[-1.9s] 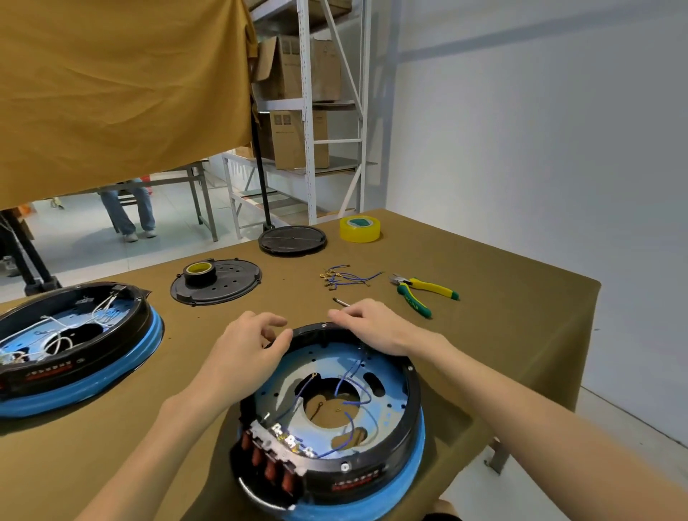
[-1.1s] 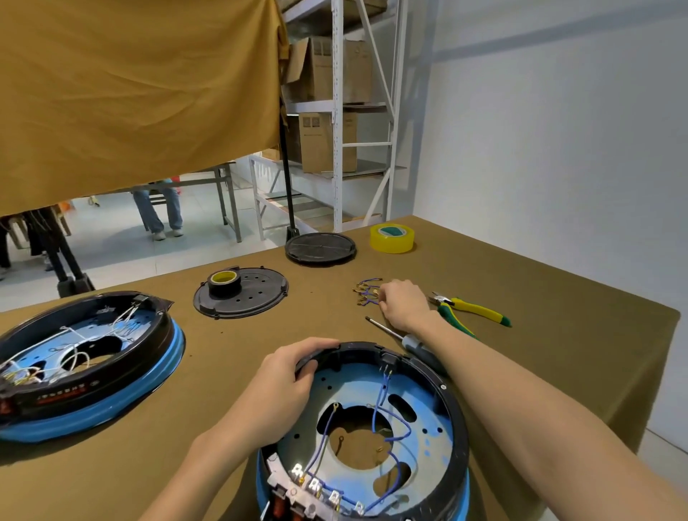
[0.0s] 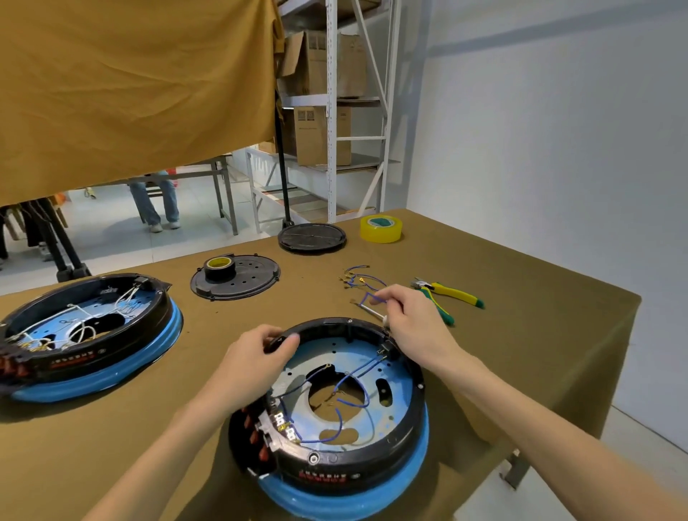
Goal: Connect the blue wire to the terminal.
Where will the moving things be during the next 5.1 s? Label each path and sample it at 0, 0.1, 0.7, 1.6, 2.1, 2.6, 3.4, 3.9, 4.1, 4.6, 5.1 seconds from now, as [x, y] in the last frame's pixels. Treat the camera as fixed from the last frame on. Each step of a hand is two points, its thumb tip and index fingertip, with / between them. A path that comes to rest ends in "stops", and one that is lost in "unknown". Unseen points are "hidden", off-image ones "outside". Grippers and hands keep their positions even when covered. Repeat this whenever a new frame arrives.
short blue wire with brass terminals: [371, 295] [352, 298] [352, 300] [340, 317] [334, 325] [331, 331] [316, 355] [315, 357] stops
left hand: [299, 335]/[293, 333] [291, 350]/[290, 340] [294, 342]/[308, 332] [325, 323]/[325, 311] [325, 329]/[325, 320] [301, 327]/[314, 321] [290, 332]/[297, 326] [313, 364]/[299, 322] [313, 364]/[297, 322] [313, 364]/[299, 325] [312, 359]/[294, 325]
right hand: [392, 297]/[371, 300] [370, 298]/[349, 301] [378, 301]/[354, 298] [345, 310]/[337, 319] [355, 331]/[341, 328] [341, 334]/[332, 332] [313, 344]/[316, 357] [313, 348]/[314, 354] [314, 348]/[313, 353] [309, 346]/[314, 369] [310, 345]/[310, 357]

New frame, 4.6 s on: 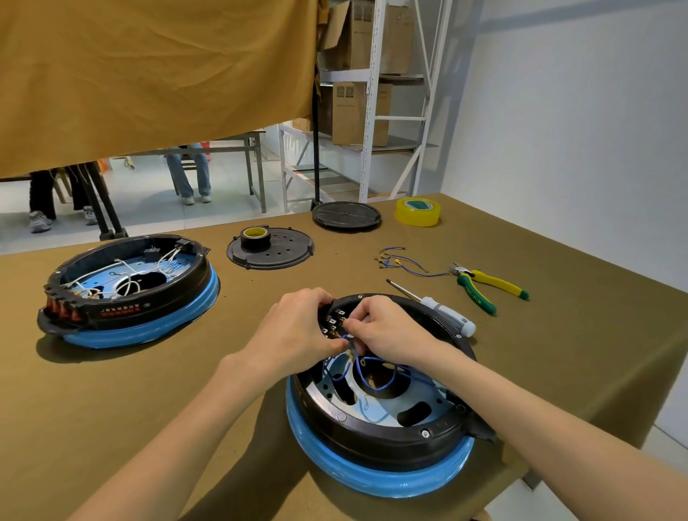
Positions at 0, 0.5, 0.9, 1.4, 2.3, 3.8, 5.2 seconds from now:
left hand: [350, 338]/[337, 298] [350, 333]/[332, 298] [352, 339]/[338, 303] [347, 333]/[334, 298] [338, 337]/[340, 304] [325, 301]/[326, 318] [322, 300]/[333, 300]
right hand: [347, 320]/[352, 344] [348, 319]/[348, 331] [350, 321]/[351, 331] [348, 320]/[349, 325] [343, 320]/[350, 314] [336, 328]/[340, 331] [350, 319]/[349, 330]

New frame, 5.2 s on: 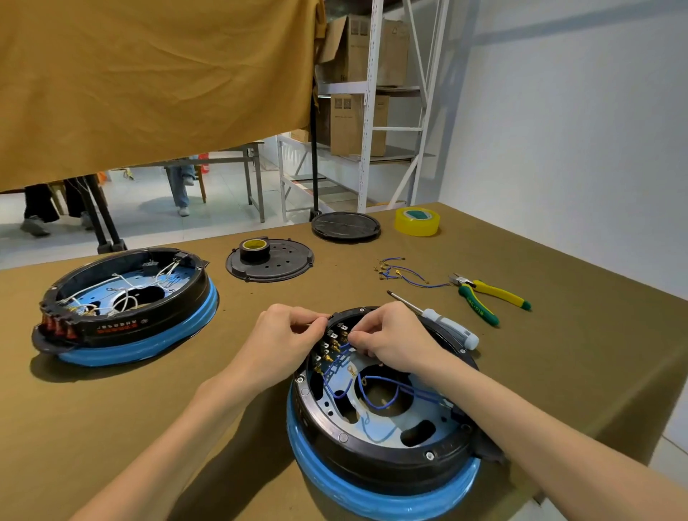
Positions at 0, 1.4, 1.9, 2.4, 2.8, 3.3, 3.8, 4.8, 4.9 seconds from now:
round black and blue appliance base with blue wiring: [384, 409] [385, 411] [384, 412] [385, 412] [384, 411] [384, 412] [384, 411] [384, 384] [385, 382]
short blue wire with brass terminals: [354, 344] [357, 344] [356, 341] [354, 342] [357, 340] [355, 341] [353, 339] [374, 331] [374, 331]
long blue wire with brass terminals: [426, 286] [426, 286] [426, 286] [426, 286] [426, 286] [426, 286] [426, 286] [412, 275] [410, 275]
left hand: [323, 314]/[334, 314] [357, 333]/[343, 325] [350, 339]/[344, 334] [320, 317]/[331, 325] [322, 316]/[334, 323] [320, 316]/[331, 319] [320, 316]/[329, 317] [333, 311]/[336, 307] [333, 312]/[337, 307]
right hand: [352, 334]/[351, 344] [360, 336]/[355, 347] [352, 338]/[347, 328] [342, 343]/[349, 340] [333, 340]/[332, 335] [335, 341]/[337, 341] [343, 327]/[345, 336] [405, 277]/[412, 280] [404, 275]/[409, 278]

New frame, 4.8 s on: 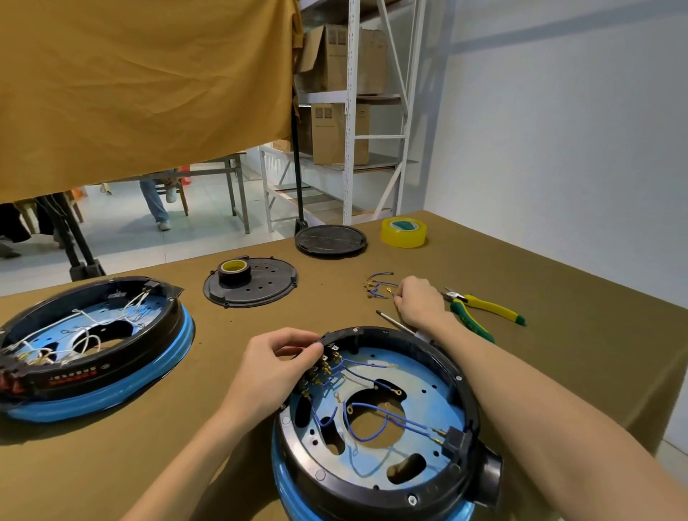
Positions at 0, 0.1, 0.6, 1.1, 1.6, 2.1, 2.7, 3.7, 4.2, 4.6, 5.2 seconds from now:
long blue wire with brass terminals: [401, 292] [399, 292] [383, 288] [346, 312] [356, 328] [349, 348] [339, 395] [318, 405] stops
left hand: [318, 343]/[321, 338] [318, 344]/[322, 338] [320, 344]/[323, 336] [322, 298]/[329, 288] [325, 306]/[336, 279] [332, 329]/[337, 325] [305, 340]/[318, 337] [301, 344]/[317, 354] [304, 341]/[304, 374] [303, 342]/[303, 378] [300, 346]/[286, 388]
right hand: [394, 295]/[401, 298] [393, 293]/[399, 296] [381, 287]/[380, 292] [351, 312]/[349, 315] [362, 333]/[357, 338] [353, 347]/[348, 355] [324, 365]/[324, 374] [309, 379]/[310, 382] [312, 382]/[311, 385] stops

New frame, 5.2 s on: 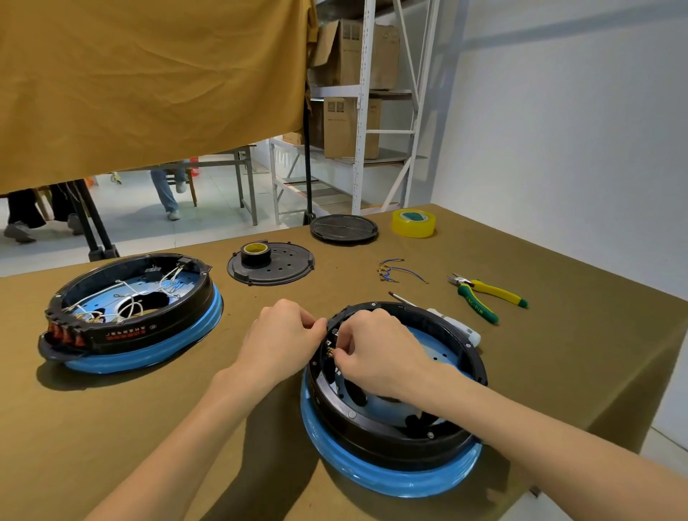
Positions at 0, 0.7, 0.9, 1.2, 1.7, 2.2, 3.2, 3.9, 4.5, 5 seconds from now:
long blue wire with brass terminals: [340, 364] [337, 360] [338, 361] [336, 357] [373, 366] stops
blue wire with brass terminals: hidden hidden hidden hidden hidden [390, 275] [395, 262] [372, 267] [372, 277] [366, 324]
small bunch of blue wires: [400, 271] [400, 271] [400, 271] [400, 271] [400, 271] [400, 271] [390, 277] [389, 288] stops
left hand: [326, 313]/[313, 349] [327, 327]/[325, 332] [327, 328]/[325, 331] [327, 327]/[326, 334] [328, 315]/[342, 307] [325, 314]/[340, 310] [323, 316]/[340, 311] [320, 298]/[324, 283] [353, 280]/[352, 276] [359, 320]/[363, 313]
right hand: [335, 343]/[336, 349] [331, 342]/[333, 354] [328, 343]/[331, 346] [330, 344]/[331, 350] [395, 271]/[392, 273] [388, 280]/[388, 283] [402, 264]/[398, 267] [379, 270]/[374, 276] [384, 283]/[376, 286] [371, 319]/[361, 321]

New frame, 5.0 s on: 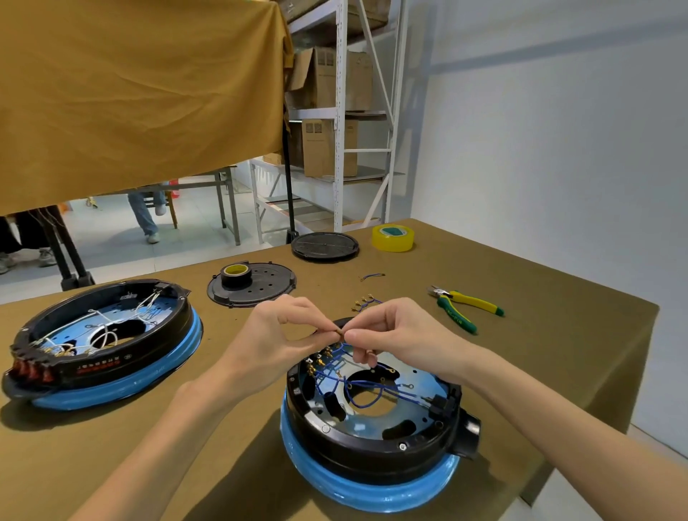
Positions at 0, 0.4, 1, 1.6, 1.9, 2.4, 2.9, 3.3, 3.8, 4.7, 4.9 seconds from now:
round black and blue appliance base with blue wiring: [372, 410] [372, 410] [371, 411] [372, 411] [373, 413] [373, 412] [368, 401] [366, 391] [368, 396] [365, 399] [359, 398]
blue wire with brass terminals: [346, 341] [339, 365] [335, 371] [327, 371] [324, 370] [324, 371] [335, 364] [335, 364] [335, 364] hidden hidden
short curved blue wire with brass terminals: [373, 275] [373, 275] [373, 275] [373, 275] [373, 275] [373, 275] [371, 274] [369, 274] [352, 266] [361, 324] [362, 330]
left hand: [337, 338]/[341, 330] [306, 324]/[320, 321] [312, 329]/[309, 360] [312, 327]/[295, 365] [313, 327]/[301, 364] [308, 330]/[304, 365] [308, 319]/[316, 312] [304, 319]/[317, 318] [304, 318]/[319, 317] [345, 327]/[355, 320] [346, 332]/[356, 332]
right hand: [349, 336]/[341, 338] [332, 345]/[332, 350] [327, 349]/[325, 356] [324, 349]/[325, 360] [321, 354]/[324, 361] [323, 354]/[322, 364] [361, 278]/[359, 285] [382, 283]/[365, 265] [364, 269]/[357, 262] [401, 311]/[399, 308] [396, 312]/[390, 319]

